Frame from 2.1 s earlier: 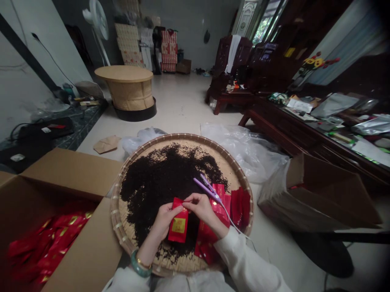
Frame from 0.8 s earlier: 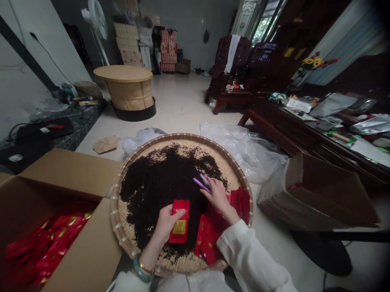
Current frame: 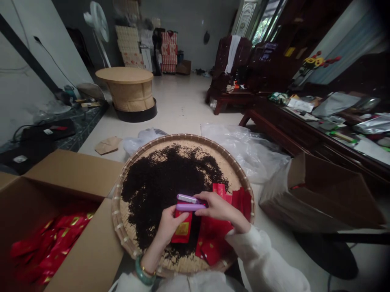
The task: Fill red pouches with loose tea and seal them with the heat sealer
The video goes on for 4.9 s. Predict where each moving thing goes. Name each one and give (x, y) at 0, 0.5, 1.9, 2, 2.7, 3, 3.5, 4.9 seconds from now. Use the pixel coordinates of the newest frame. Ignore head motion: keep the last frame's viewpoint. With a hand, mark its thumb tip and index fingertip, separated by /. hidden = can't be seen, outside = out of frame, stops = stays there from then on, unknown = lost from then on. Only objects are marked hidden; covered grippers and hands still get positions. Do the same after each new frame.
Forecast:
purple heat sealer: (193, 204) (191, 205) (189, 205) (189, 204) (193, 201) (191, 199) (191, 198) (211, 196)
left hand: (190, 214)/(189, 207) (190, 213)/(188, 209) (184, 202)/(185, 202) (186, 204)/(186, 202) (185, 206)/(187, 206) (179, 200)/(188, 209) (180, 200)/(188, 208) (183, 204)/(189, 214)
right hand: (195, 215)/(190, 200) (192, 212)/(188, 204) (184, 206)/(187, 209) (184, 206)/(188, 209) (188, 203)/(189, 205) (187, 200)/(186, 202) (186, 200)/(186, 202) (184, 201)/(184, 206)

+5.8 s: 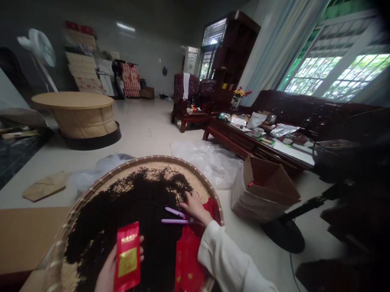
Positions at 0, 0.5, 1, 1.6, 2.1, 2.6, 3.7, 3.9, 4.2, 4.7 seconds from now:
red tea pouch with gold label: (127, 258) (105, 258) hidden hidden hidden hidden hidden hidden hidden hidden
red tea pouch with gold label: hidden (195, 202) (179, 214) (153, 241) (153, 235) (151, 248) (159, 251) (159, 256) (156, 247) (154, 252)
left hand: (128, 248)/(132, 234) (100, 253)/(107, 235) outside/(15, 259) (154, 235)/(159, 241) (153, 242)/(146, 225) (150, 243)/(154, 238) (155, 247)/(162, 250) (157, 249)/(164, 250) (155, 247)/(159, 235) (159, 252)/(161, 238)
right hand: (181, 204)/(183, 195) (196, 188)/(193, 190) (185, 195)/(184, 197) (161, 227)/(153, 214) (155, 237)/(152, 224) (156, 238)/(154, 239) (153, 263)/(162, 272) (151, 272)/(156, 278) (156, 263)/(159, 271) (157, 272)/(167, 273)

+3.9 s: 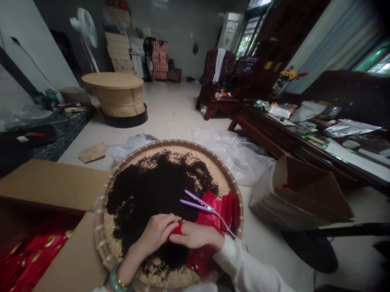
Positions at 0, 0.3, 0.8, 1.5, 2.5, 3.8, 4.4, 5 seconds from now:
red tea pouch with gold label: (177, 229) (174, 221) (172, 224) (171, 219) (163, 217) hidden (159, 212) (163, 209)
left hand: (176, 223)/(181, 225) (174, 220)/(177, 211) (177, 225)/(179, 214) (167, 214)/(174, 204) (159, 206)/(165, 199) unknown
right hand: (169, 240)/(172, 245) (174, 234)/(176, 240) (174, 241)/(183, 244) (171, 224)/(181, 229) unknown

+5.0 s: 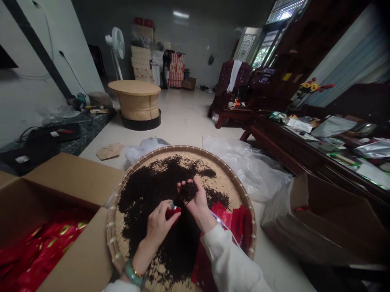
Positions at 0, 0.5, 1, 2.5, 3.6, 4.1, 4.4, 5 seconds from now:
left hand: (177, 211)/(173, 208) (176, 212)/(176, 209) (172, 218)/(173, 212) (166, 212)/(164, 205) (168, 218)/(171, 204) (179, 217)/(181, 211) (184, 229)/(181, 218) (167, 209)/(177, 213)
right hand: (192, 179)/(189, 183) (191, 184)/(177, 193) (175, 221)/(174, 223) (185, 239)/(178, 233) (172, 219)/(171, 216) (178, 203)/(184, 208) (181, 203)/(190, 210) (180, 203)/(176, 202)

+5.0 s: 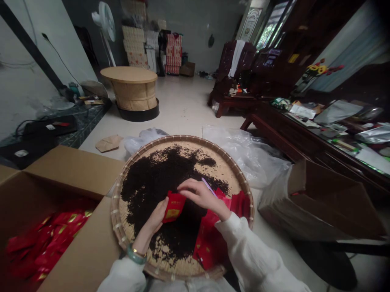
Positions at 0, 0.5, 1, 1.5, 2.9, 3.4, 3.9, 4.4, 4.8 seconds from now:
red tea pouch with gold label: (174, 208) (166, 206) (170, 205) (173, 205) (173, 209) (176, 214) (182, 212) stops
left hand: (168, 197)/(178, 200) (157, 205)/(165, 197) (170, 209)/(177, 195) (173, 210)/(179, 195) unknown
right hand: (181, 191)/(177, 189) (183, 227)/(177, 219) (195, 198)/(192, 196) (182, 202)/(176, 202) (183, 199)/(180, 199) (179, 207)/(180, 205) (184, 205)/(187, 208) (183, 209)/(189, 214) (185, 205)/(190, 210)

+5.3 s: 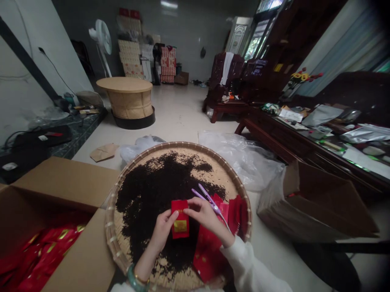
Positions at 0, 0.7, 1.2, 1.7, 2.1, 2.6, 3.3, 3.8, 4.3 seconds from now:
purple heat sealer: (207, 200) (202, 195) (190, 204) (185, 206) (185, 206) (185, 209) (185, 210) (187, 207) (184, 207)
red tea pouch with gold label: (180, 219) (176, 222) (177, 224) (179, 228) (179, 228) (178, 229) (178, 234) (177, 228) (176, 229)
left hand: (179, 211)/(184, 210) (184, 215)/(183, 209) (186, 218)/(186, 215) (177, 208)/(187, 216) (175, 208)/(186, 216) (174, 206)/(181, 206) (178, 205)/(181, 206) (169, 202)/(185, 209) (167, 202)/(185, 213)
right hand: (183, 210)/(184, 204) (196, 197)/(198, 186) (191, 208)/(185, 196) (182, 209)/(179, 207) (182, 209)/(179, 209) (180, 210)/(178, 210) (179, 212)/(175, 208) (184, 209)/(180, 205) (182, 209)/(178, 205)

